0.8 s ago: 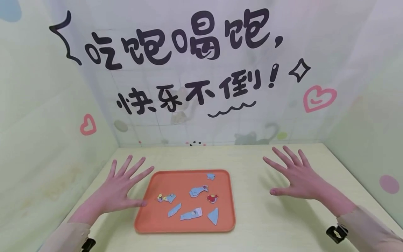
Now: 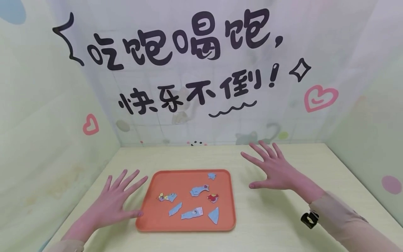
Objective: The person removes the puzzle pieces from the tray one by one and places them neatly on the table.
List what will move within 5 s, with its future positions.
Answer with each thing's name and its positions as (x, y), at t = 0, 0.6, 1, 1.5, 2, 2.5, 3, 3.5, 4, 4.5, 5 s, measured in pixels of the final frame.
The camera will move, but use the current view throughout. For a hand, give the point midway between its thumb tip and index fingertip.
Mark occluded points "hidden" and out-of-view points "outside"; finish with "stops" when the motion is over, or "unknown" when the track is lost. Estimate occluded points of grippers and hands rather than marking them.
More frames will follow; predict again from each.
elongated blue puzzle piece with red spot: (200, 189) (200, 189) (200, 189) (200, 189) (200, 189) (200, 189) (200, 189) (200, 188) (200, 188) (201, 180) (208, 170)
left hand: (140, 194) (138, 203) (139, 208) (140, 212) (140, 213) (139, 212) (139, 212) (138, 212) (139, 211) (138, 212) (136, 219)
right hand: (239, 169) (222, 172) unknown

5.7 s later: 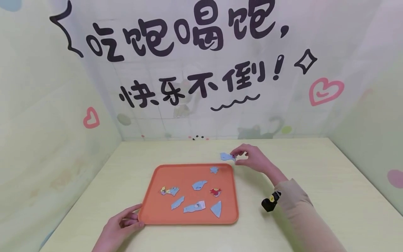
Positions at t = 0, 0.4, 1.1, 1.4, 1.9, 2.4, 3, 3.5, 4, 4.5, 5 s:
elongated blue puzzle piece with red spot: (227, 157) (242, 159) (245, 165) stops
right hand: (226, 158) (239, 161) (243, 165) (243, 166) (242, 166) (224, 155) (206, 160) (205, 170) (202, 173) stops

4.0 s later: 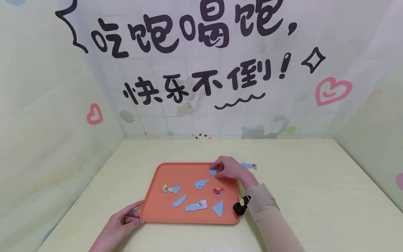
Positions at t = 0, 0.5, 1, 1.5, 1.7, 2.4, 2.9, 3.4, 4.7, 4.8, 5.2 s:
small star-like blue puzzle piece: (213, 172) (212, 174) (212, 175) (211, 173) (213, 169) (245, 155) (262, 157) (266, 160) (265, 166) stops
right hand: (205, 172) (205, 174) (205, 175) (204, 173) (205, 169) (237, 155) (255, 156) (259, 161) (258, 165) stops

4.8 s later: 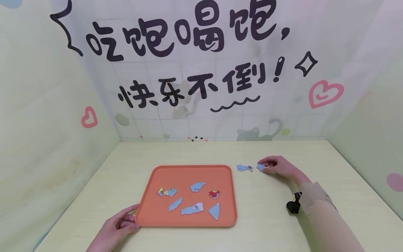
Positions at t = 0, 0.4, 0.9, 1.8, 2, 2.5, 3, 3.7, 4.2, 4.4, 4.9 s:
red puzzle piece: (214, 194) (214, 194) (214, 194) (214, 194) (214, 194) (214, 194) (213, 194) (216, 190) (225, 177) (231, 171) (249, 160)
right hand: (254, 167) (254, 167) (253, 166) (215, 166) (209, 173) (203, 189) (205, 196) (208, 190) (217, 177) (222, 172) (239, 161)

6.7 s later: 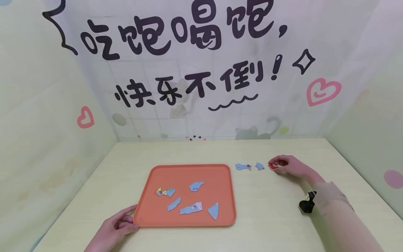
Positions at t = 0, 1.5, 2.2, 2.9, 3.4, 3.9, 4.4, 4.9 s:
right hand: (264, 166) (263, 167) (263, 168) (223, 152) (198, 153) (185, 170) (186, 186) (187, 188)

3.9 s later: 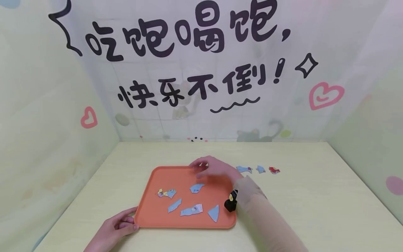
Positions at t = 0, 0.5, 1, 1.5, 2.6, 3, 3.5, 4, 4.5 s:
broad curved blue puzzle piece: (196, 188) (196, 188) (196, 188) (198, 182) (258, 156) (277, 157) (288, 163) (289, 169) (290, 171)
right hand: (186, 171) (187, 187) (188, 189) (190, 183) (247, 156) (265, 156) (277, 162) (278, 168) (280, 169)

